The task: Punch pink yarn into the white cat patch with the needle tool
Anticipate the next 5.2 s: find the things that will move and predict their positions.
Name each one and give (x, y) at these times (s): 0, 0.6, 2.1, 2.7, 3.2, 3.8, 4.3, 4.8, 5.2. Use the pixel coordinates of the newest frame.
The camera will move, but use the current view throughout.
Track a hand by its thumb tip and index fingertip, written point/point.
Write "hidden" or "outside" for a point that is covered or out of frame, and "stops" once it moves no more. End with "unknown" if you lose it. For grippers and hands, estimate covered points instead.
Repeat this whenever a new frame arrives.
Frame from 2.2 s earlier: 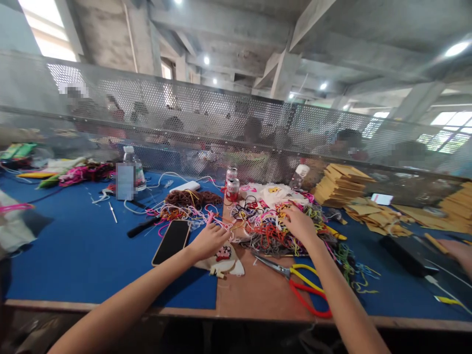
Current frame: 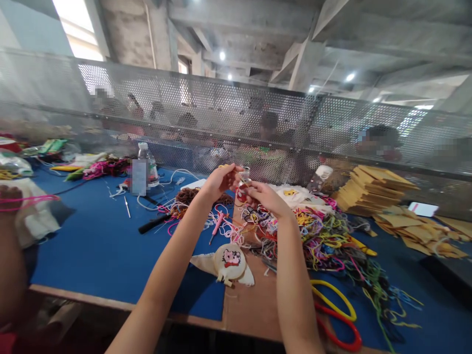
pink punch needle: (217, 226) (217, 226) (213, 229) (217, 205) (233, 181) (199, 174) (206, 178) stops
yellow yarn strand: (232, 175) (224, 177) (219, 192) (204, 194) (202, 195) stops
left hand: (234, 165)/(242, 171) (214, 160)/(219, 167) (222, 176)/(227, 176) (220, 173)/(223, 180) (235, 182)/(234, 183) (202, 167)/(201, 174) (212, 173)/(209, 180) (212, 168)/(214, 173) (212, 167)/(213, 175)
right hand: (243, 190)/(241, 191) (254, 197)/(255, 202) (219, 237)/(211, 235) (221, 195)/(221, 194) (232, 185)/(229, 192) (295, 190)/(299, 178) (231, 225)/(227, 221) (237, 223)/(231, 219) (233, 220)/(232, 219)

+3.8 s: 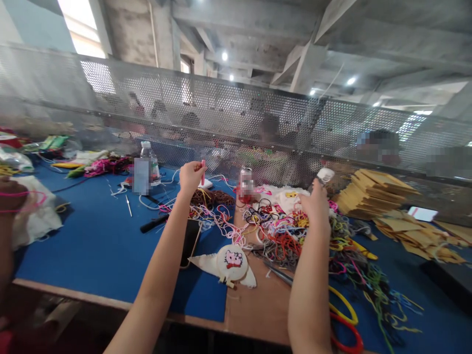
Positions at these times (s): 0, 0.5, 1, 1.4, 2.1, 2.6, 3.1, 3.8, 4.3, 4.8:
pink punch needle: (203, 174) (210, 179) (212, 177) (210, 177) (215, 180) (215, 180) (215, 172) (223, 186) hidden hidden
yellow yarn strand: (202, 197) (202, 197) (205, 195) (203, 197) (205, 198) (204, 201) (211, 201) (240, 195) (246, 199) (252, 193)
thin wire needle threader: hidden hidden hidden hidden hidden hidden (274, 180) (253, 191) stops
left hand: (205, 168)/(204, 174) (215, 173)/(212, 180) (216, 169)/(218, 174) (216, 167)/(216, 175) (223, 174)/(221, 183) (226, 174)/(224, 184) (230, 169)/(233, 176) (242, 178)/(242, 189) (217, 197)/(212, 200) unknown
right hand: (298, 192)/(302, 180) (233, 226)/(228, 222) (238, 223)/(232, 220) (235, 221)/(233, 220) (236, 220)/(233, 220) (241, 214)/(236, 216) (265, 186)/(264, 187) (243, 197)/(241, 197) (261, 194)/(258, 192) (258, 192)/(256, 190)

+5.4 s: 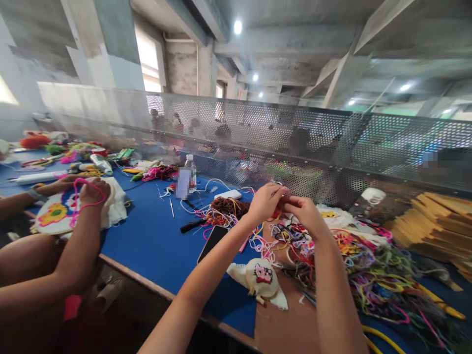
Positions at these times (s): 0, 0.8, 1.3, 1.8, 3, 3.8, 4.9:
yellow yarn strand: (283, 200) (282, 202) (278, 195) (282, 196) (277, 193) (278, 190) (273, 192)
left hand: (285, 188)/(289, 196) (267, 195)/(266, 198) (276, 196)/(280, 201) (282, 196)/(293, 196) (276, 193)/(280, 193) (280, 186)/(278, 192) (277, 182)/(281, 189)
right hand: (281, 206)/(273, 204) (287, 200)/(289, 212) (278, 193)/(284, 212) (282, 191)/(285, 209) (278, 192)/(277, 205) (279, 190)/(275, 203) (272, 194)/(270, 205)

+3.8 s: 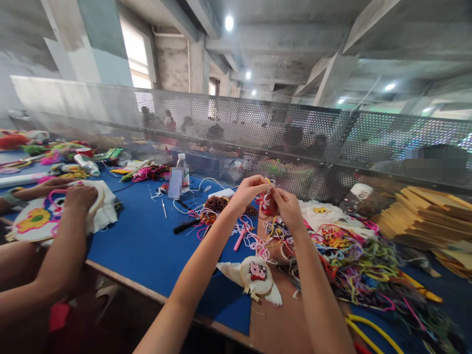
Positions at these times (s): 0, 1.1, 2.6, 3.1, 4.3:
yellow yarn strand: (271, 189) (266, 190) (279, 200) (276, 200) (277, 191)
left hand: (273, 185)/(270, 191) (269, 181)/(273, 187) (272, 198)/(276, 203) (268, 197)/(274, 202) (281, 187)/(279, 190)
right hand: (272, 189)/(268, 201) (265, 192)/(263, 204) (285, 195)/(291, 204) (281, 200)/(289, 208) (276, 197)/(277, 202)

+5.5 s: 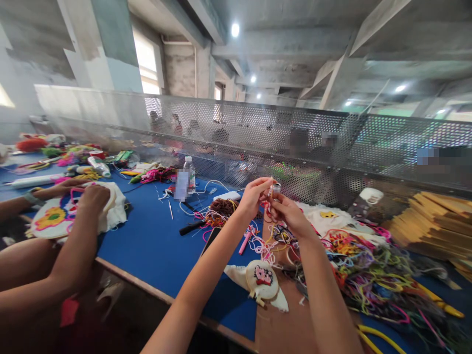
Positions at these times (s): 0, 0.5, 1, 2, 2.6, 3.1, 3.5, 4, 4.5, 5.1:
pink punch needle: (245, 242) (245, 242) (245, 242) (245, 242) (245, 242) (242, 241) (241, 222) (251, 180) (250, 179) (255, 182)
yellow yarn strand: (271, 192) (261, 189) (256, 187) (252, 189) (282, 167) (306, 163) (299, 166) (282, 207) (280, 207) (277, 203)
thin wire needle threader: hidden (261, 201) (257, 202) (255, 201) (285, 183) (305, 179) (300, 182) (287, 211) (285, 214) (282, 209)
left hand: (275, 180)/(275, 183) (260, 173)/(261, 174) (256, 173)/(257, 174) (249, 173)/(250, 173) (260, 197)/(258, 203) (256, 236)/(257, 230) (245, 214)/(246, 216) (245, 172)/(247, 172) (241, 169)/(244, 168) (248, 171)/(250, 169)
right hand: (269, 200)/(268, 201) (263, 201)/(258, 197) (255, 204)/(251, 204) (255, 207)/(253, 213) (289, 195)/(284, 201) (305, 193)/(298, 199) (300, 195)/(296, 202) (291, 214)/(292, 225) (291, 219)/(292, 232) (288, 216)/(289, 226)

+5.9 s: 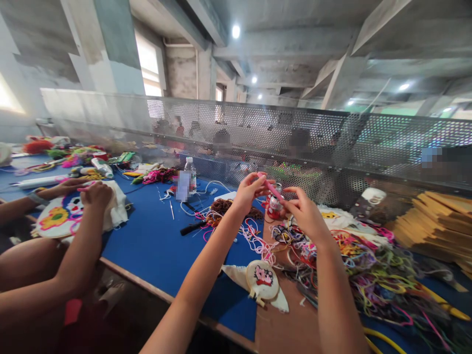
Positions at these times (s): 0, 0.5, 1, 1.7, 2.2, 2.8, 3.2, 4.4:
pink punch needle: (272, 190) (270, 187) (271, 186) (270, 187) (271, 187) (265, 182) (272, 202) (279, 209)
yellow yarn strand: hidden hidden hidden hidden (248, 170) (269, 174) (283, 177) (321, 188)
left hand: (267, 176)/(265, 177) (275, 186)/(267, 181) (275, 185)/(269, 178) (275, 184)/(271, 184) (275, 184)/(272, 184) (281, 193)/(276, 185) (259, 192)/(262, 186) (270, 215)/(274, 220)
right hand: (281, 200)/(281, 192) (284, 196)/(282, 190) (288, 199)/(290, 187) (287, 200)/(290, 189) (285, 199)/(287, 186) (280, 201)/(282, 188) (289, 191)/(285, 187) (314, 186)/(315, 191)

